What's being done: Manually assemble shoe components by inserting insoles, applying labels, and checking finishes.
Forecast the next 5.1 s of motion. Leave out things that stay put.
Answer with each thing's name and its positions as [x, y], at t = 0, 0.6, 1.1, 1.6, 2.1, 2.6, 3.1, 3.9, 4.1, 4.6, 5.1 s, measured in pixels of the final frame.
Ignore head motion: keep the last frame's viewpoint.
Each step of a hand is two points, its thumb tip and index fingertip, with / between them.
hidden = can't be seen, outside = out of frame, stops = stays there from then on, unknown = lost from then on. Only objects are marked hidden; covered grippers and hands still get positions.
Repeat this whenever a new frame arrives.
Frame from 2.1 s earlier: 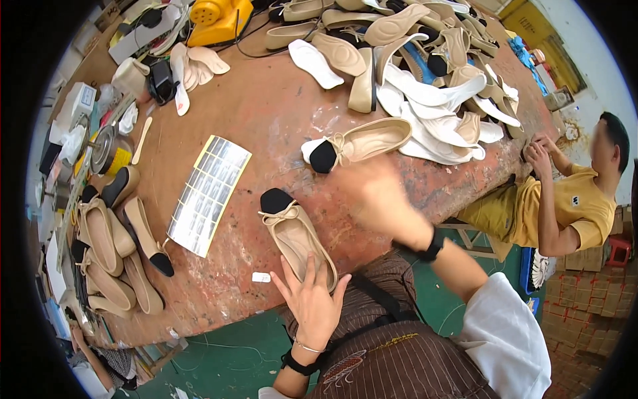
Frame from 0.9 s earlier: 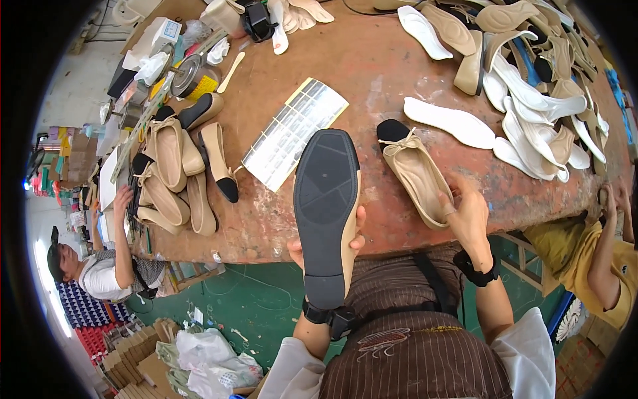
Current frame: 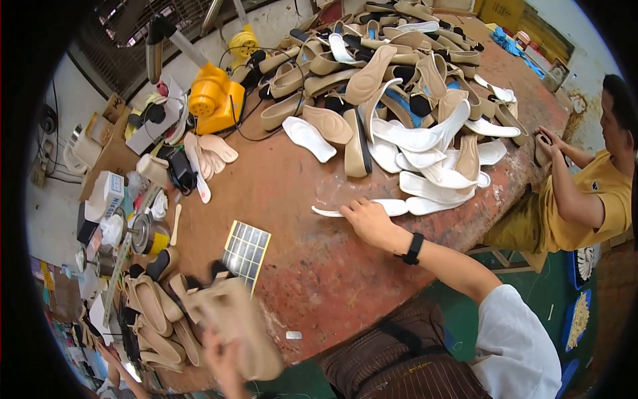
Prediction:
beige flat shoe with black toe: [244, 324] [168, 290] stops
beige flat shoe with black toe: [357, 145] [357, 145] [334, 246] [310, 279] [310, 279] [315, 276] [302, 312] [314, 303] [312, 306] [316, 295] [314, 287]
beige insole with white underside: [359, 207] [427, 184] [442, 205] [355, 312] [423, 237] [399, 243] [318, 294] [314, 301] [316, 300] [309, 293] [311, 292]
left hand: [229, 344]/[216, 332] [269, 224]/[252, 203] [332, 271]/[325, 265] [328, 324]/[337, 317] [405, 260]/[399, 235] [315, 318]/[307, 312] [320, 335]/[269, 323] [312, 338]/[273, 318] [293, 334]/[288, 323] [349, 331]/[330, 313] [353, 325]/[340, 318]
right hand: [351, 222]/[343, 205] [422, 181]/[420, 162] [464, 187]/[433, 177] [368, 322]/[338, 294] [439, 245]/[404, 203] [416, 258]/[402, 234] [310, 327]/[303, 326] [310, 338]/[293, 334] [315, 333]/[305, 328] [303, 279]/[295, 262] [319, 296]/[309, 283]

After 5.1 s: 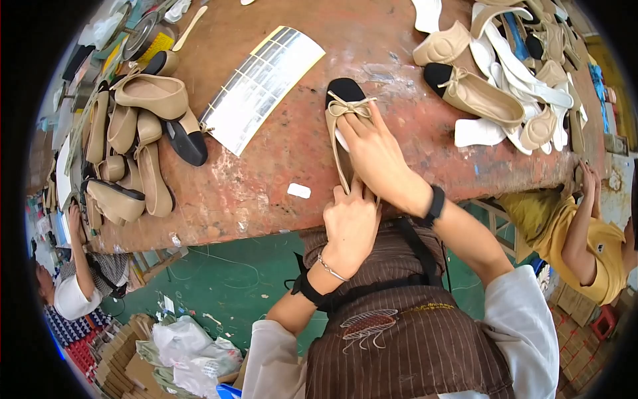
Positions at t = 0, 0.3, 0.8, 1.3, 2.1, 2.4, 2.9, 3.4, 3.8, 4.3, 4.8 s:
beige flat shoe with black toe: [351, 138] [354, 137] [344, 137] [87, 121] [90, 127] stops
beige flat shoe with black toe: [476, 95] [476, 95] [476, 95] [466, 95] [380, 98] [380, 98] [380, 98] [380, 98] [380, 98] [375, 113] [345, 150]
sheet of silver labels: [261, 89] [261, 89] [261, 89] [261, 89] [314, 109] [331, 181] [340, 197] [341, 184] [333, 175] [253, 145] [253, 145]
small silver label: hidden hidden hidden hidden hidden hidden hidden hidden hidden [488, 140] [407, 171]
left hand: [374, 206]/[365, 190] [372, 208]/[363, 183] [373, 208]/[365, 186] [108, 158]/[94, 148] [309, 125]/[290, 100] [346, 183]/[338, 152] [345, 190]/[357, 146] [342, 182]/[360, 150] [322, 172]/[336, 143] [412, 183]/[401, 157] [256, 211]/[302, 167]
right hand: [356, 151]/[348, 130] [356, 144]/[346, 123] [339, 135]/[333, 110] [497, 108]/[504, 87] [382, 121]/[371, 86] [369, 164]/[354, 125] [385, 156]/[368, 140] [375, 152]/[360, 136] [379, 166]/[379, 155] [499, 143]/[491, 137] [405, 187]/[428, 160]

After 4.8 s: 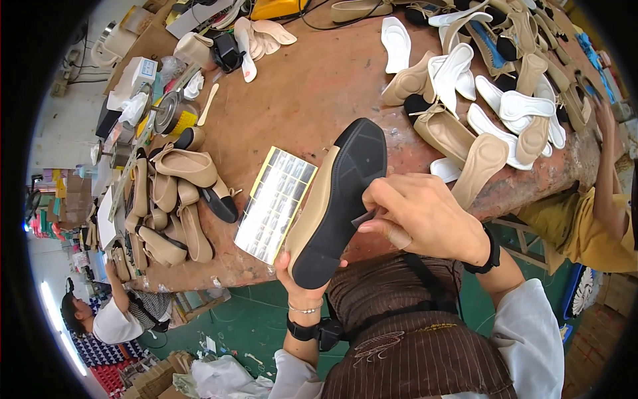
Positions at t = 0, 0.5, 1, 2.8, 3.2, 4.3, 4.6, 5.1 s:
beige flat shoe with black toe: [337, 204] [174, 204] [194, 161] stops
sheet of silver labels: [276, 204] [276, 204] [276, 204] [347, 253] [355, 254] [327, 202] [265, 159] [265, 159]
beige flat shoe with black toe: [442, 132] [444, 130] [372, 151] [327, 198] [327, 198] [327, 198] [327, 198] [322, 225]
small silver label: hidden hidden hidden hidden hidden hidden [408, 198] [351, 242]
left hand: [273, 257]/[309, 221] [161, 258]/[165, 245] [373, 173]/[360, 155] [307, 261]/[310, 254] [308, 258]/[312, 251] [265, 225]/[266, 217] [328, 221]/[303, 207] [296, 271]/[320, 228]
right hand: [365, 231]/[380, 207] [453, 154]/[463, 138] [389, 187]/[395, 185] [348, 249]/[320, 234] [353, 255]/[330, 242] [364, 239]/[368, 227] [409, 203]/[416, 191] [353, 249]/[362, 228]

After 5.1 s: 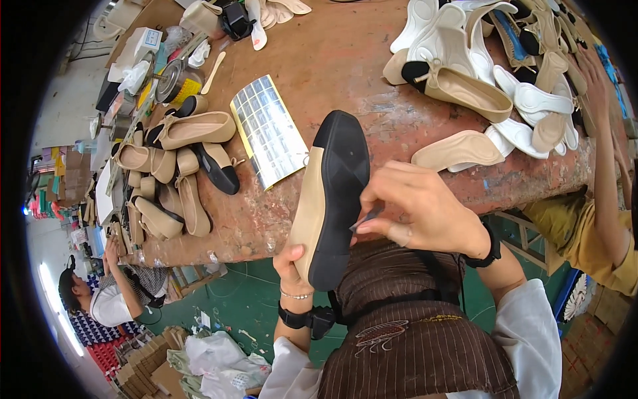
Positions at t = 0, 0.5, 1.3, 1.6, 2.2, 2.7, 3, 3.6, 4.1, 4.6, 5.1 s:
beige flat shoe with black toe: [334, 199] [263, 212] [353, 163] [354, 137] [131, 144] hidden hidden hidden hidden hidden hidden
beige flat shoe with black toe: [461, 90] [462, 90] [396, 149] [381, 154] [155, 149] hidden hidden hidden hidden hidden hidden
beige insole with white underside: [457, 151] [457, 151] [452, 155] [526, 100] [552, 73] [447, 170] [478, 153] [410, 182] [393, 192] [390, 187] [386, 187]
beige flat shoe with black toe: hidden [515, 37] [515, 37] [515, 37] [510, 35] [388, 114] [381, 194] [377, 189] [386, 188] [386, 184] [380, 191]
left hand: [301, 248]/[328, 204] [255, 271]/[258, 235] [395, 190]/[356, 190] [400, 175]/[344, 137] [145, 178]/[129, 154] [344, 186]/[338, 150] [345, 208]/[345, 189] [352, 228]/[347, 210] [370, 229]/[297, 192] [368, 232]/[323, 183] [351, 212]/[342, 197]
right hand: [366, 228]/[377, 205] [469, 120]/[475, 104] [458, 161]/[448, 134] [515, 121]/[528, 100] [510, 65]/[510, 65] [464, 158]/[446, 141] [478, 134]/[451, 127] [411, 200]/[406, 156] [365, 225]/[349, 209] [357, 226]/[341, 216] [378, 212]/[362, 203]

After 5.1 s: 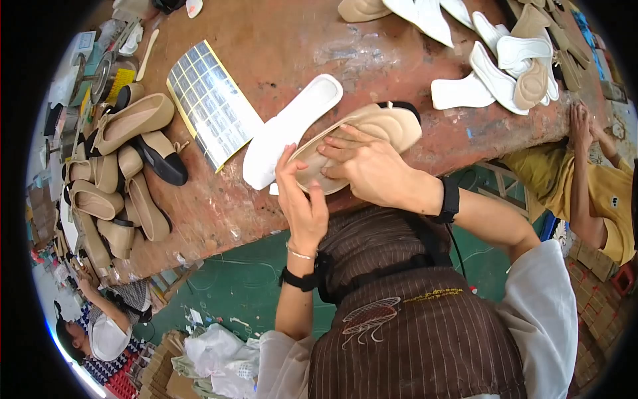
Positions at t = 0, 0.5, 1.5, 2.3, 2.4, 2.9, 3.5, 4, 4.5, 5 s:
sheet of silver labels: [213, 104] [213, 104] [213, 104] [213, 104] [213, 104] [213, 104] [196, 107] [289, 173] [325, 150] [343, 144]
beige insole with white underside: [359, 145] [358, 147] [342, 118] [335, 116] hidden hidden hidden hidden hidden hidden
beige flat shoe with black toe: [354, 150] [346, 117] [342, 115] [323, 75] stops
beige flat shoe with black toe: hidden hidden [477, 75] [454, 63] [361, 65] [84, 195] stops
left hand: [321, 179]/[307, 162] [376, 190]/[367, 170] [374, 195]/[365, 183] [417, 151]/[363, 99] [379, 115]/[287, 75] [115, 178]/[106, 178] [204, 170]/[190, 158] [206, 225]/[227, 191] [212, 187]/[252, 168] [237, 180]/[282, 175]
right hand: [352, 174]/[331, 166] [376, 155]/[369, 141] [340, 127]/[334, 96] [501, 69]/[484, 48] [433, 67]/[412, 42] [262, 129]/[255, 113] [268, 151]/[219, 144] [286, 177]/[228, 147] [308, 157]/[265, 132] [313, 162]/[271, 156]

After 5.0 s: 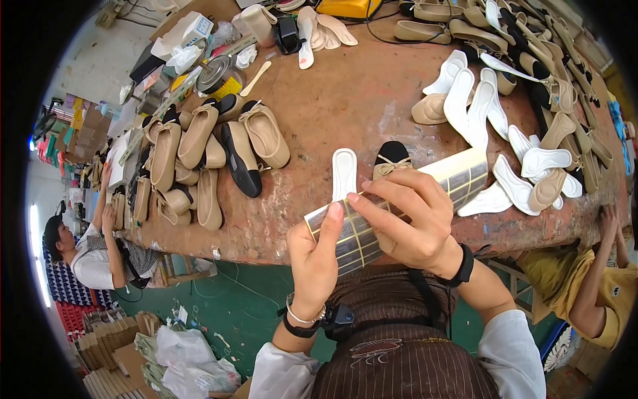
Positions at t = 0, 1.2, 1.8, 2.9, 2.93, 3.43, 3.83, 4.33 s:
sheet of silver labels: [389, 211] [353, 117] stops
beige flat shoe with black toe: [393, 170] [367, 210] [299, 219] hidden hidden hidden hidden hidden
beige flat shoe with black toe: hidden hidden [502, 128] [278, 88] [245, 96] [178, 114] [183, 122] [183, 122]
beige flat shoe with black toe: hidden hidden [514, 78] [514, 78] [514, 78] [512, 84] [379, 162] [410, 224]
left hand: [330, 203]/[351, 213] [323, 249]/[354, 215] [230, 266]/[262, 233] [279, 157]/[259, 131] [236, 153]/[232, 133] [163, 134]/[141, 138] [368, 190]/[356, 167] [380, 244]/[388, 226]
right hand: [373, 211]/[356, 197] [417, 239]/[406, 184] [455, 190]/[473, 159] [438, 172]/[434, 163] [445, 166]/[441, 159] [509, 92]/[512, 89] [465, 212]/[461, 194] [523, 204]/[529, 181]

